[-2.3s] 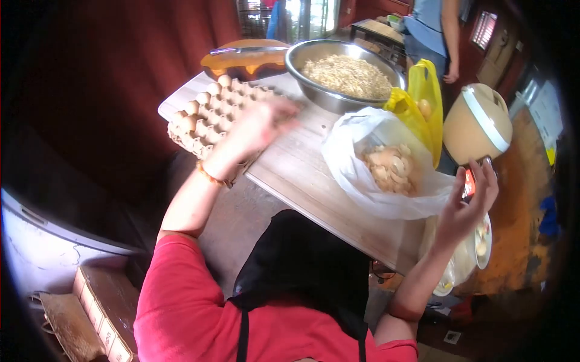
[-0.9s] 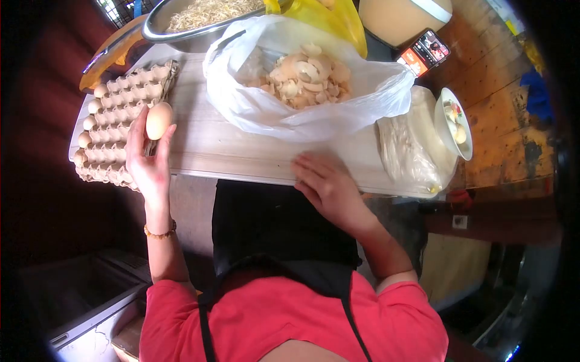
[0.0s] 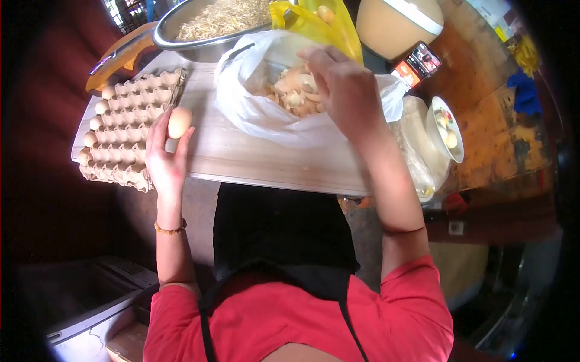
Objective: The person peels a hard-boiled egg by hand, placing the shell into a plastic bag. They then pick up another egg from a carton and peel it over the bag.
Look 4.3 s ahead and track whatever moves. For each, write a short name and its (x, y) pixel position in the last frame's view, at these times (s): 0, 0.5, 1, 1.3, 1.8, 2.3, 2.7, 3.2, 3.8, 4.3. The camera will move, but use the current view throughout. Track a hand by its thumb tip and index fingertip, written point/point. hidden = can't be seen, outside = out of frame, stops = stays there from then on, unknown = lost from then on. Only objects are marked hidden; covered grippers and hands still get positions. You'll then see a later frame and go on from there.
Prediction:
brown hard-boiled egg: (179, 122) (182, 98) (320, 49) (303, 52) (297, 53) (301, 61) (296, 51) (298, 48) (314, 56) (313, 60)
left hand: (190, 127)/(172, 107) (197, 102)/(178, 78) (304, 38)/(320, 43) (295, 44)/(309, 49) (293, 47)/(305, 50) (298, 54)/(306, 54) (288, 45)/(299, 45) (281, 38)/(297, 41) (316, 73)/(310, 48) (314, 75)/(310, 53)
right hand: (315, 69)/(305, 56) (277, 68)/(273, 38) (313, 61)/(322, 25) (302, 66)/(310, 29) (300, 62)/(308, 28) (317, 53)/(313, 44) (310, 55)/(313, 39) (313, 56)/(318, 49) (318, 49)/(322, 45) (331, 50)/(328, 50)

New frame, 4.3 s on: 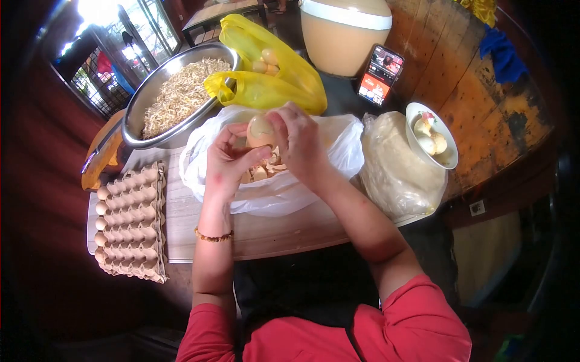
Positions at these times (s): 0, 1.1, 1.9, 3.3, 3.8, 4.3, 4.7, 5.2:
brown hard-boiled egg: (261, 132) (257, 132) (260, 130) (258, 138) (254, 129) (252, 140) (252, 145) (249, 133)
left hand: (267, 149)/(257, 124) (255, 144)/(258, 125) (245, 139)/(259, 125) (250, 144)/(255, 121) (242, 135)/(252, 119) (243, 133)/(258, 128) (233, 130)/(251, 122) (242, 135)/(244, 120)
right hand: (274, 115)/(273, 114) (263, 119)/(259, 111) (276, 106)/(272, 108) (261, 122)/(262, 118) (264, 115)/(258, 112) (267, 118)/(264, 116) (275, 115)/(277, 117) (258, 126)/(258, 114)

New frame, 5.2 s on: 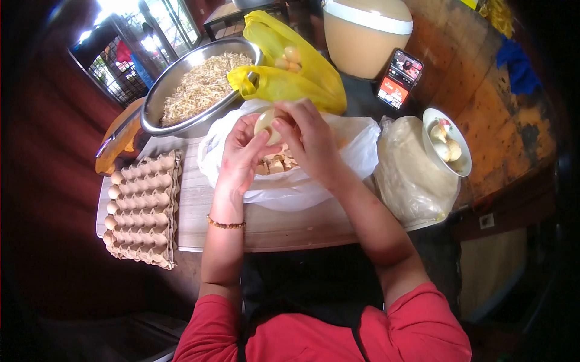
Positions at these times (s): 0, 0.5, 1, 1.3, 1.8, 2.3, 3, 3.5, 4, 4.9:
brown hard-boiled egg: (269, 127) (278, 128) (264, 125) (242, 124) (246, 65) (300, 58) hidden hidden hidden hidden
brown hard-boiled egg: (111, 222) (111, 222) (111, 222) (111, 222) (111, 222) (111, 222) (97, 208) (91, 202) (189, 196) (269, 127)
left hand: (263, 128)/(265, 114) (273, 133)/(269, 115) (261, 126)/(265, 114) (218, 112)/(259, 107) (249, 64)/(245, 43) (278, 35)/(265, 5) (107, 181)/(103, 180) (96, 200)/(88, 194) (203, 201)/(182, 180) (261, 118)/(278, 117)
right hand: (280, 120)/(280, 108) (294, 108)/(286, 106) (291, 107)/(287, 101) (292, 107)/(291, 97) (279, 125)/(281, 114) (287, 121)/(289, 109) (278, 123)/(275, 109) (279, 122)/(277, 111) (266, 140)/(265, 121) (277, 137)/(267, 107)

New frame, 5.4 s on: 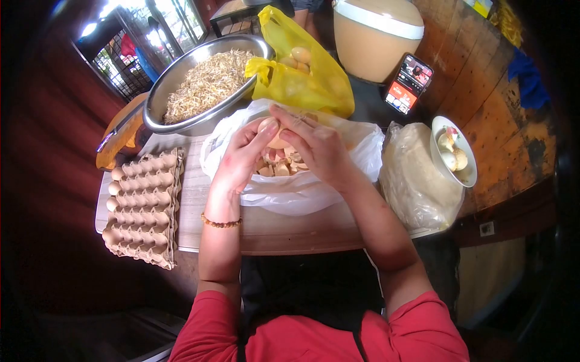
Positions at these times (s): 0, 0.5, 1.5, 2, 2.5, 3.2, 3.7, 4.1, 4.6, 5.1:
brown hard-boiled egg: (275, 132) (281, 135) (281, 128) (284, 131) (282, 122) (288, 128) (285, 126) (290, 127) (285, 116) (292, 125)
left hand: (272, 122)/(286, 122) (276, 125)/(287, 127) (279, 126)/(282, 112) (280, 128)/(286, 114) (272, 126)/(273, 105) (281, 131)/(282, 110) (277, 131)/(277, 106) (282, 133)/(283, 109) (279, 128)/(270, 98) (295, 140)/(283, 108)
right hand: (283, 136)/(275, 106) (297, 124)/(290, 114) (295, 122)/(295, 115) (301, 121)/(303, 119) (299, 116)/(296, 111) (305, 120)/(302, 113) (299, 117)/(295, 111) (303, 116)/(303, 113) (303, 110)/(301, 123) (293, 116)/(295, 101)

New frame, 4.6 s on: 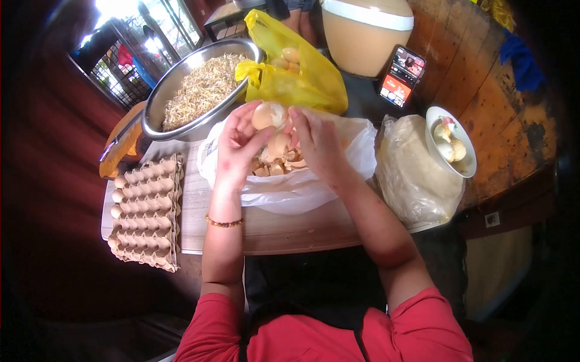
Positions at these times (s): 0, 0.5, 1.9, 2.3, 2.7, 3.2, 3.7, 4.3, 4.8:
brown hard-boiled egg: (269, 117) (277, 125) (278, 123) (282, 125) (278, 121) (278, 123) (271, 119) (281, 128) (284, 128)
left hand: (269, 129)/(259, 100) (286, 139)/(272, 109) (283, 139)/(273, 111) (283, 138)/(276, 113) (271, 128)/(277, 112) (278, 129)/(277, 112) (253, 121)/(267, 109) (268, 126)/(280, 122) (265, 125)/(284, 120)
right hand: (291, 110)/(291, 122) (282, 116)/(284, 101) (289, 112)/(286, 110) (298, 112)/(297, 111) (303, 107)/(303, 108) (299, 110)/(293, 104) (294, 110)/(294, 102) (293, 112)/(288, 106) (299, 108)/(296, 108)

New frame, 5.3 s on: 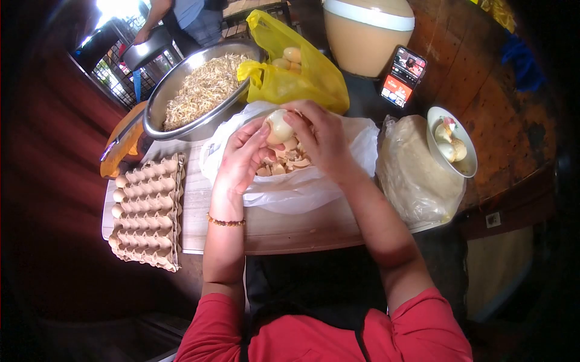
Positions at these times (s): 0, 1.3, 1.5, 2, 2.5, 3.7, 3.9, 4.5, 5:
brown hard-boiled egg: (279, 127) (284, 122) (282, 125) (267, 123) (277, 127) (265, 121) (269, 124) (268, 121) (273, 128)
left hand: (262, 124)/(277, 116) (264, 120)/(282, 113) (268, 121)/(286, 115) (255, 123)/(269, 111) (270, 130)/(279, 117) (251, 121)/(265, 108) (259, 124)/(269, 112) (253, 121)/(266, 110) (276, 127)/(276, 114)
right hand: (291, 114)/(289, 107) (299, 111)/(295, 105) (303, 109)/(300, 106) (294, 112)/(295, 106) (291, 117)/(292, 112) (288, 117)/(290, 111) (285, 120)/(287, 113) (297, 111)/(299, 108) (285, 125)/(287, 115)

